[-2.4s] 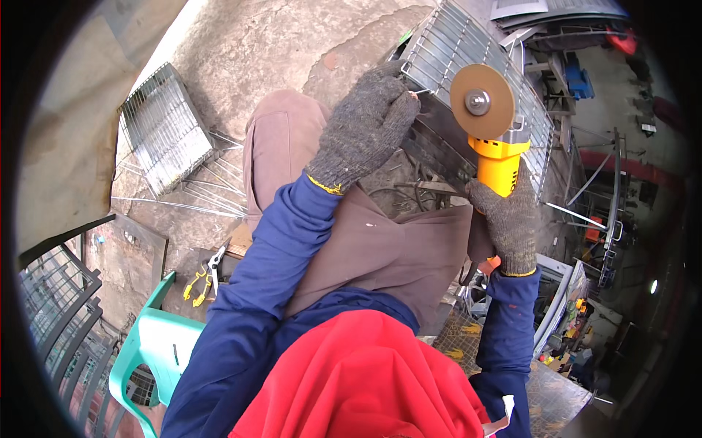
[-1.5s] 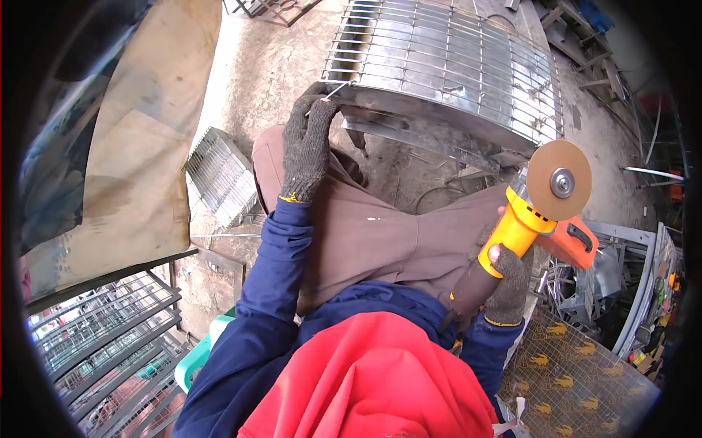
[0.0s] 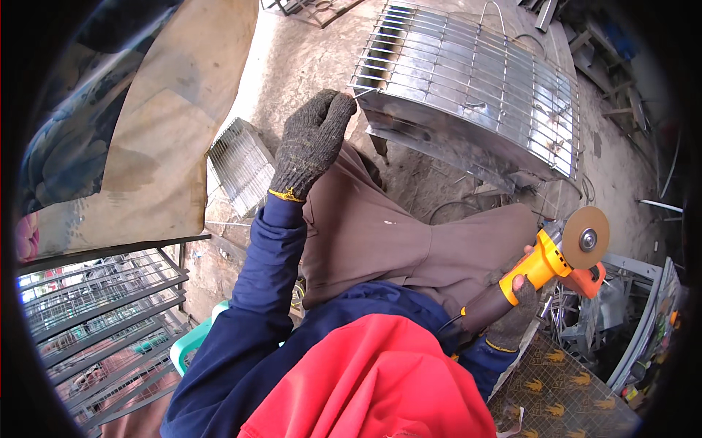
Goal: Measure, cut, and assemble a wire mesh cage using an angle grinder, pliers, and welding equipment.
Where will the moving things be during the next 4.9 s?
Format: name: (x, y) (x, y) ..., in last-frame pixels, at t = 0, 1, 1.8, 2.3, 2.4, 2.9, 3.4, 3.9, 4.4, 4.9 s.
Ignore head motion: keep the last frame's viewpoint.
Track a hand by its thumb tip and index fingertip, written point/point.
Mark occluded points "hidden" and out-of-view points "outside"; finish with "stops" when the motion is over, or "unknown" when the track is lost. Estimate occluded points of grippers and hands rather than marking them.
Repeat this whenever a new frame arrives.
yellow angle grinder: (535, 268) (534, 259) (531, 105) (533, 136) (549, 140) (580, 177) (578, 202) (583, 204) (574, 222) (568, 229)
yellow and black long-nose pliers: (266, 275) (266, 275) (266, 275) (268, 276) (268, 276) (270, 277) (269, 268) (247, 258) (363, 171) (377, 166)
left hand: (348, 100)/(349, 108) (383, 126)/(388, 117) (367, 135)/(377, 116) (335, 107)/(336, 106) (299, 124)/(300, 117) (272, 288)/(262, 284) (275, 290)/(256, 269) (262, 276)/(259, 261) (374, 207)/(379, 201) (384, 204)/(390, 200)
right hand: (523, 279)/(534, 248) (512, 271)/(527, 241) (514, 137)/(526, 120) (517, 168)/(528, 149) (532, 167)/(543, 154) (566, 183)/(563, 178) (561, 215)/(563, 200) (568, 221)/(570, 195) (554, 244)/(563, 211) (550, 249)/(560, 222)

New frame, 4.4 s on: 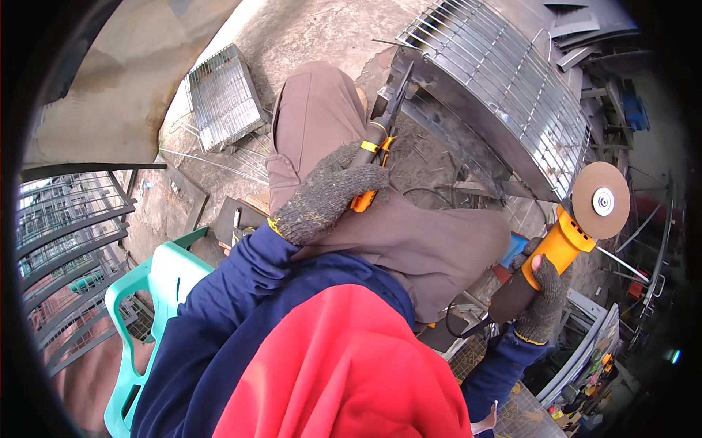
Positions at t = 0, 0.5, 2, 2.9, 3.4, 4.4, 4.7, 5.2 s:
yellow angle grinder: (559, 247) (550, 251) (541, 246) (537, 241) (534, 236) (537, 236) (537, 230) (560, 193)
left hand: (378, 173)/(380, 167) (387, 173)/(390, 170) (343, 147)/(377, 146) (372, 167)/(387, 148) (360, 179)/(372, 163) (353, 170)/(366, 166) (371, 159)/(384, 151) (370, 155)/(378, 152)
right hand: (539, 261)/(549, 234) (531, 264)/(542, 242) (524, 258)/(533, 242) (516, 255)/(526, 241) (513, 248)/(526, 235) (512, 248)/(526, 234) (513, 242)/(530, 226) (535, 208)/(552, 185)

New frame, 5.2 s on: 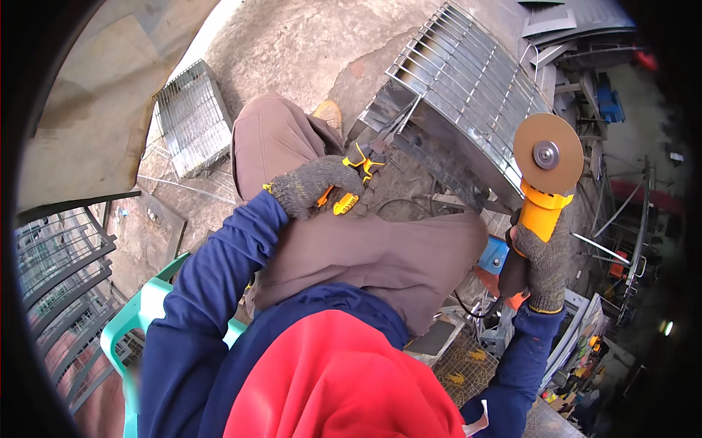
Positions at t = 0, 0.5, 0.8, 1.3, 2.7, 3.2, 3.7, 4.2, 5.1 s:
yellow angle grinder: (539, 214) (519, 115) (509, 98) (503, 87) (500, 83) (503, 84) (501, 83) (502, 83) (580, 187)
yellow and black long-nose pliers: (371, 155) (368, 146) (364, 144) (369, 141) (370, 143) (369, 143) (366, 145) (365, 147) (346, 181)
left hand: (355, 186)/(361, 181) (360, 174)/(370, 162) (359, 174)/(366, 165) (359, 177)/(368, 158) (361, 179)/(372, 156) (363, 177)/(373, 156) (365, 177)/(376, 158) (364, 182)/(375, 162) (353, 217)/(348, 212)
right hand: (515, 230)/(531, 205) (515, 152)/(514, 93) (515, 133)/(504, 78) (515, 127)/(496, 73) (514, 121)/(496, 64) (519, 120)/(497, 66) (517, 118)/(496, 64) (523, 118)/(498, 63) (557, 208)/(561, 190)

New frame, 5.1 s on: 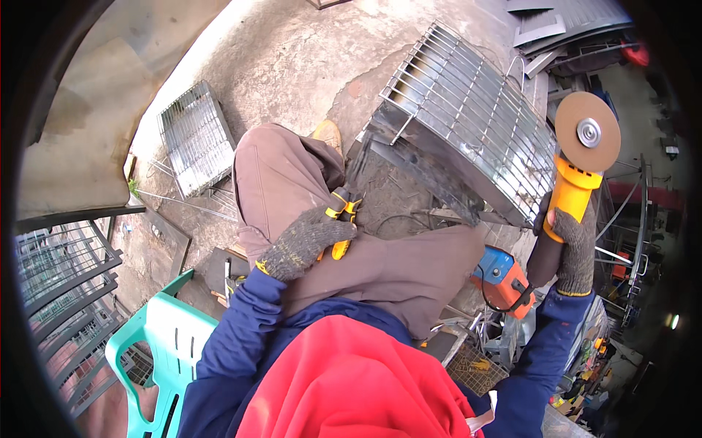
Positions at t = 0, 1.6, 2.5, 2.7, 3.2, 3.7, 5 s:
yellow angle grinder: (571, 192) (541, 319) (512, 321) (516, 325) (520, 314) (531, 314) (469, 369)
yellow and black long-nose pliers: (346, 199) (377, 153) (202, 268) (223, 262) (215, 278) stops
left hand: (353, 233)/(349, 230) (385, 173)/(376, 166) (215, 277)/(196, 263) (229, 272)/(215, 263) (218, 258)/(205, 261) (450, 338)/(457, 318) (267, 138)/(267, 131)
right hand: (549, 214)/(553, 197) (517, 318)/(531, 288) (524, 305)/(520, 288) (529, 306)/(527, 289) (508, 312)/(508, 304) (513, 305)/(518, 286) (469, 356)/(461, 372)

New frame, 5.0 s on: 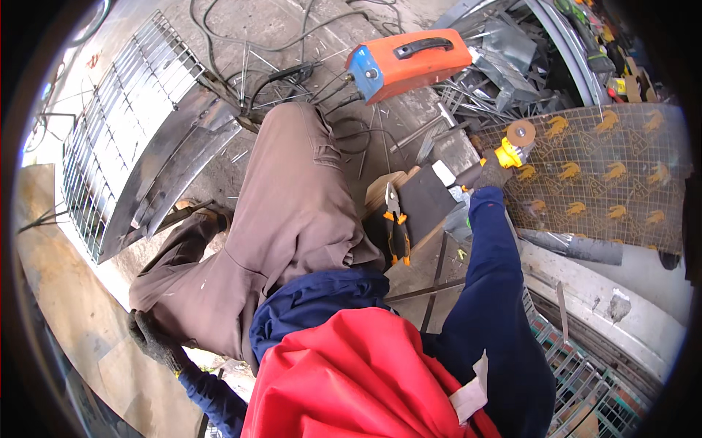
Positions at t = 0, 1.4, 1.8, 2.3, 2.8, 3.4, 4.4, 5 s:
yellow angle grinder: (500, 160) (464, 163) (462, 164) (463, 166) (449, 181) stops
wire mesh lid with loop handle: (123, 126) (123, 126) (123, 126) (123, 126) (123, 126) (117, 124) (220, 187) (184, 213)
left hand: (139, 317)/(139, 310) (154, 338)/(148, 338) (141, 343)/(140, 342) (142, 291)/(135, 288) (150, 217)/(139, 218) (151, 207)/(135, 206) (181, 226)/(153, 218) (188, 239)/(160, 224)
right hand: (484, 149)/(503, 165) (449, 158)/(458, 164) (445, 161)/(452, 169) (444, 165)/(458, 168) (377, 23)/(388, 10) (74, 67)/(91, 57) (288, 309)/(279, 299) (282, 394)/(269, 375)

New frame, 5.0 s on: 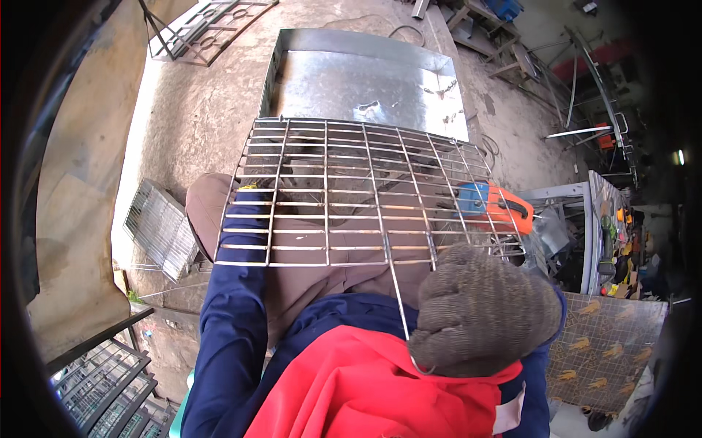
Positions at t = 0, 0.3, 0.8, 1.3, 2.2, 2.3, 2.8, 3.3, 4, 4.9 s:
wire mesh lid with loop handle: (367, 184) (367, 100) (380, 59) (358, 61) (382, 57) (388, 63) (379, 69) (382, 52) (362, 74) (367, 123)
left hand: (274, 193)/(264, 157) (306, 141)/(286, 121) (304, 141)/(287, 123) (304, 142)/(282, 115) (300, 141)/(281, 123) (300, 142)/(284, 125) (300, 143)/(285, 124) (301, 142)/(285, 123) (304, 142)/(285, 121) (312, 143)/(285, 113)
right hand: (442, 346)/(428, 332) (587, 88)/(570, 41) outside (433, 3)/outside (464, 24)/(470, 25) (483, 41)/(490, 30) (468, 43)/(464, 26) outside (406, 29)/(417, 19) (477, 144)/(479, 114)

